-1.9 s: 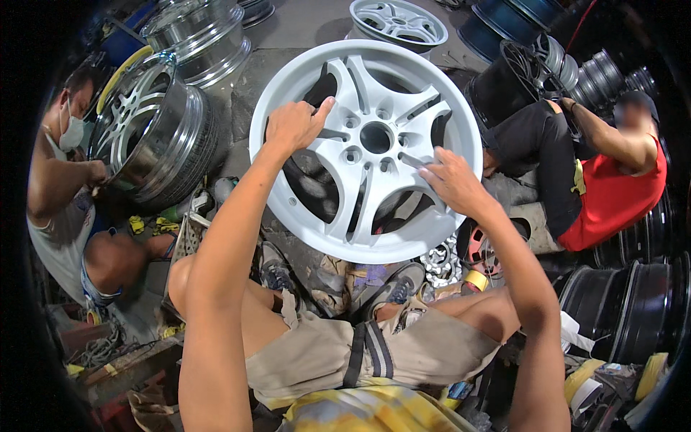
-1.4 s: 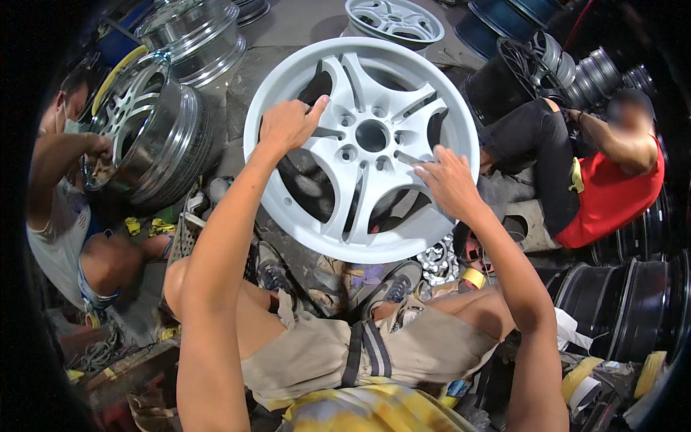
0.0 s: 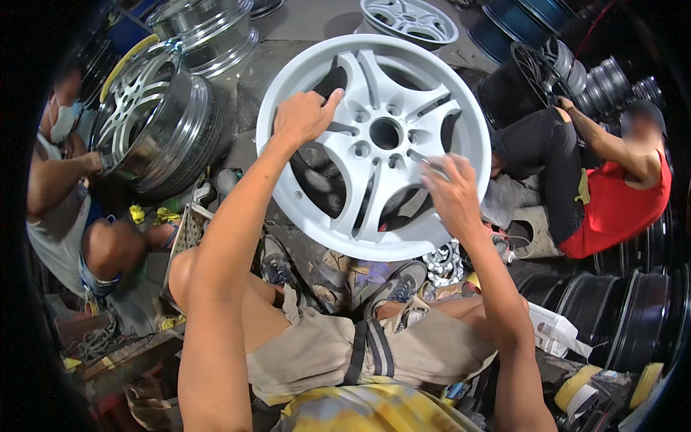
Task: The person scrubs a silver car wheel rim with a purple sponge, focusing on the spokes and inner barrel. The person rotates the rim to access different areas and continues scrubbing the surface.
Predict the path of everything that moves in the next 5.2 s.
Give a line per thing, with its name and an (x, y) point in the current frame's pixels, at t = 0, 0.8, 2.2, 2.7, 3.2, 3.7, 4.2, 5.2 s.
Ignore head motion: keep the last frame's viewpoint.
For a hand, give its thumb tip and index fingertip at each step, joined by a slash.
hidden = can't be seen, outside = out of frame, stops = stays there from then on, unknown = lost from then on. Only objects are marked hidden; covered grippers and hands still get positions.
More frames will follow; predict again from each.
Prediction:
purple sponge: (431, 173) (387, 195) (488, 217) (426, 230) (483, 166) (491, 159) (477, 222) (446, 228)
left hand: (341, 93)/(318, 116) (335, 94)/(317, 114) (410, 189)/(454, 143) (343, 261)/(338, 223) (296, 163)/(270, 169) (277, 152)/(265, 176) (295, 86)/(274, 91) (376, 238)/(359, 217)
right hand: (425, 182)/(424, 168) (392, 211)/(387, 197) (488, 217)/(486, 212) (423, 236)/(424, 237) (489, 158)/(478, 161) (481, 147)/(483, 162) (488, 214)/(478, 217) (453, 240)/(446, 220)

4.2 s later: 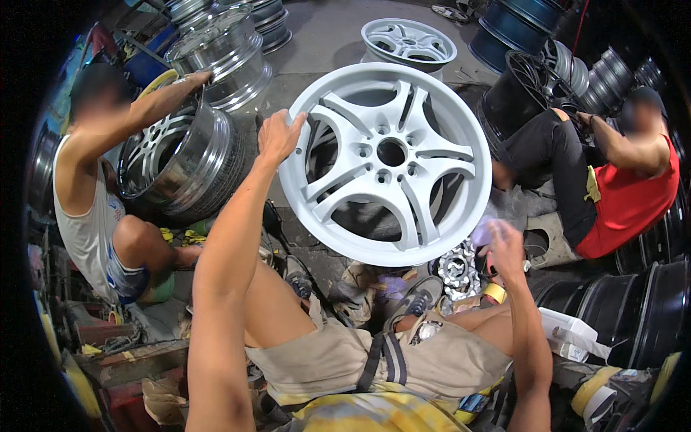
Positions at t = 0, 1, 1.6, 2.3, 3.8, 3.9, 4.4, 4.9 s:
purple sponge: (484, 231) (452, 238) (429, 238) (426, 168) (387, 194) (376, 173) (430, 178) (427, 174)
left hand: (306, 117)/(289, 123) (384, 250)/(368, 232) (402, 189)/(395, 195) (344, 131)/(335, 138) (331, 156)/(323, 155) (337, 158)/(330, 157) (346, 206)/(329, 181) (347, 212)/(331, 189)
right hand: (493, 221)/(485, 226) (459, 249)/(451, 230) (432, 244)/(435, 236) (428, 168)/(420, 170) (383, 203)/(381, 187) (375, 185)/(374, 173) (429, 186)/(427, 176) (434, 185)/(431, 173)

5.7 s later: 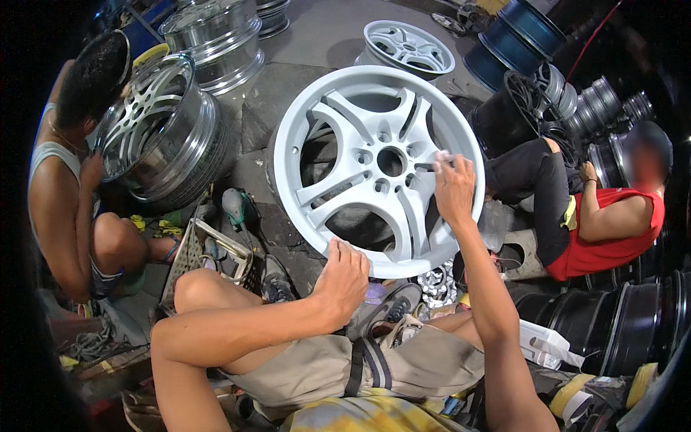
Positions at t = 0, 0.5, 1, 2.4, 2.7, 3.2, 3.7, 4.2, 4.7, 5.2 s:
purple sponge: (443, 159) (482, 198) (349, 85) (398, 153) (412, 174) (408, 135) (374, 151) (378, 113) (391, 120) (397, 135)
left hand: (359, 294)/(352, 253) (348, 303)/(351, 258) (305, 253)/(288, 196) (328, 262)/(313, 227) (330, 262)/(314, 231) (333, 265)/(314, 239) (326, 259)/(322, 236) (334, 262)/(321, 237) stops
right hand: (440, 170)/(440, 160) (478, 201)/(481, 192) (342, 92)/(345, 90) (399, 138)/(402, 159) (405, 171)/(407, 171) (419, 123)/(414, 136) (385, 164)/(378, 157) (383, 116)/(376, 121) (392, 114)/(388, 128) (398, 129)/(399, 135)

